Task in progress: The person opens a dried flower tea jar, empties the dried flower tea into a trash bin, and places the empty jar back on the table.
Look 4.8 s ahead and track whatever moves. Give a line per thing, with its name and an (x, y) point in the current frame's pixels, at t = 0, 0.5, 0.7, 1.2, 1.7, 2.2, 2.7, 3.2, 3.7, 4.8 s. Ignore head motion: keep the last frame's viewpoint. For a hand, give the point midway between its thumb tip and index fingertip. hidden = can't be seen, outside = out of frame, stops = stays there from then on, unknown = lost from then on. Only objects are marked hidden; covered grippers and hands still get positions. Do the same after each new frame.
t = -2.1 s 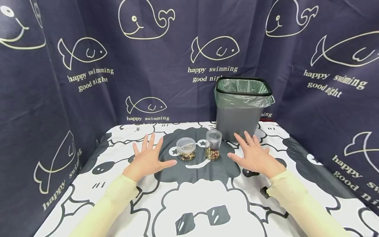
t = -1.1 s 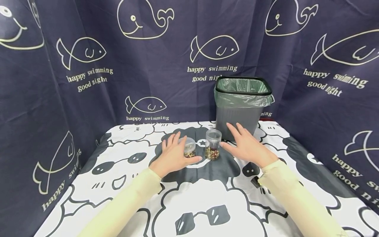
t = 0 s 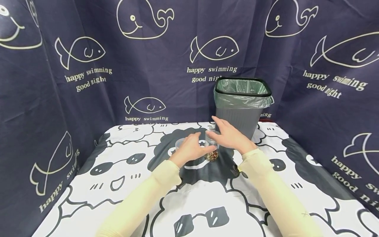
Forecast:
tall clear plastic jar of dried flower tea: (211, 146) (211, 146) (211, 146) (212, 146) (213, 146) (213, 146) (213, 146) (213, 139) (207, 133) (204, 127)
clear round jar lid: (212, 134) (212, 134) (212, 134) (212, 134) (214, 134) (214, 134) (214, 134) (216, 128) (214, 123) (213, 118)
left hand: (211, 139) (213, 144) (214, 145) (215, 151) (214, 149) (213, 149) (214, 149) (214, 142) (209, 138) (205, 129)
right hand: (214, 124) (214, 123) (214, 123) (216, 126) (214, 134) (214, 134) (214, 134) (215, 128) (213, 124) (214, 116)

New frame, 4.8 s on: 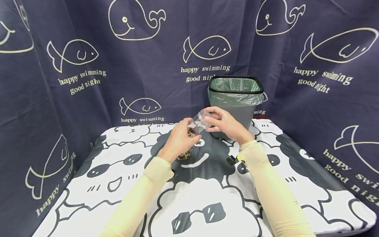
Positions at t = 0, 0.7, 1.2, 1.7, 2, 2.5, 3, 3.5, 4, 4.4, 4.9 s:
clear round jar lid: (207, 117) (206, 116) (206, 117) (206, 119) (206, 119) (207, 120) (206, 121) (204, 123) stops
left hand: (199, 127) (199, 127) (198, 128) (198, 129) (199, 129) (199, 133) (197, 136) (197, 137) stops
right hand: (208, 115) (208, 114) (209, 115) (208, 118) (207, 117) (207, 118) (206, 119) (205, 122) (204, 124) stops

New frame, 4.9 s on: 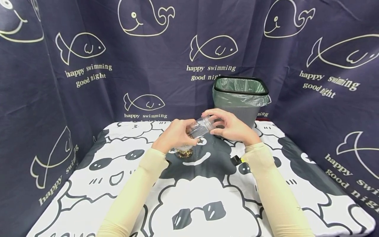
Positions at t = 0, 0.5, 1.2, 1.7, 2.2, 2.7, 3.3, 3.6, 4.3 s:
right hand: (210, 124) (211, 127) (211, 114) (210, 118) (209, 121) (209, 122) (210, 127) (211, 127) (213, 128)

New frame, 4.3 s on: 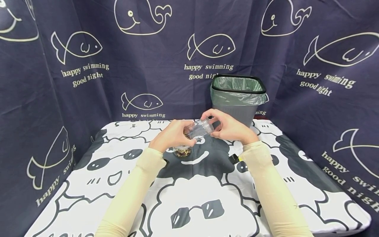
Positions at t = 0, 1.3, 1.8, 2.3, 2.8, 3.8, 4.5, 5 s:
right hand: (211, 127) (208, 121) (208, 122) (209, 125) (211, 127) (207, 120) (206, 123) (205, 123)

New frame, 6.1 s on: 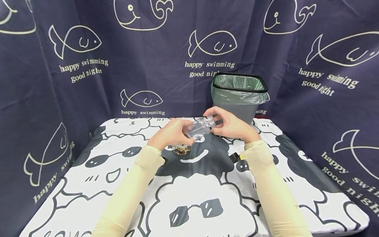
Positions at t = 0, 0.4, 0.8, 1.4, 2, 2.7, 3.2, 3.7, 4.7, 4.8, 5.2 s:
tall clear plastic jar of dried flower tea: (196, 128) (195, 128) (194, 126) (193, 124) (193, 124) (194, 124) (195, 124) (201, 115) (224, 78) (225, 75) (228, 71)
clear round jar lid: (210, 122) (222, 120) (224, 132) (224, 141) (226, 145) (225, 143) (225, 142) hidden hidden hidden hidden
left hand: (195, 137) (193, 136) (196, 132) (193, 133) (192, 132) (191, 132) (195, 132) (200, 123) (220, 86) (221, 84) (223, 78)
right hand: (212, 122) (222, 123) (225, 134) (227, 143) (229, 148) (227, 149) (227, 150) (230, 154) stops

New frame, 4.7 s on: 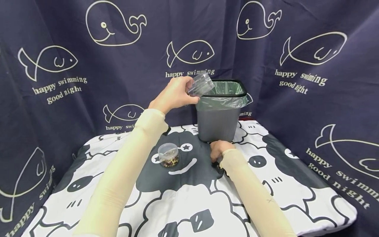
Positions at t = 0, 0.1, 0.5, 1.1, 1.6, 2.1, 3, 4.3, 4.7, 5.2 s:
tall clear plastic jar of dried flower tea: (200, 86) (201, 83) (203, 78) (208, 73) (208, 76) (207, 78) (208, 84) (215, 84) (215, 82) (214, 80)
left hand: (198, 94) (198, 92) (200, 86) (207, 79) (207, 78) (206, 80) (206, 82) (211, 80) (213, 79) (213, 76)
right hand: (218, 159) (218, 159) (217, 158) (215, 156) (218, 158) (220, 158) (221, 156) (223, 83) (224, 83) (229, 84)

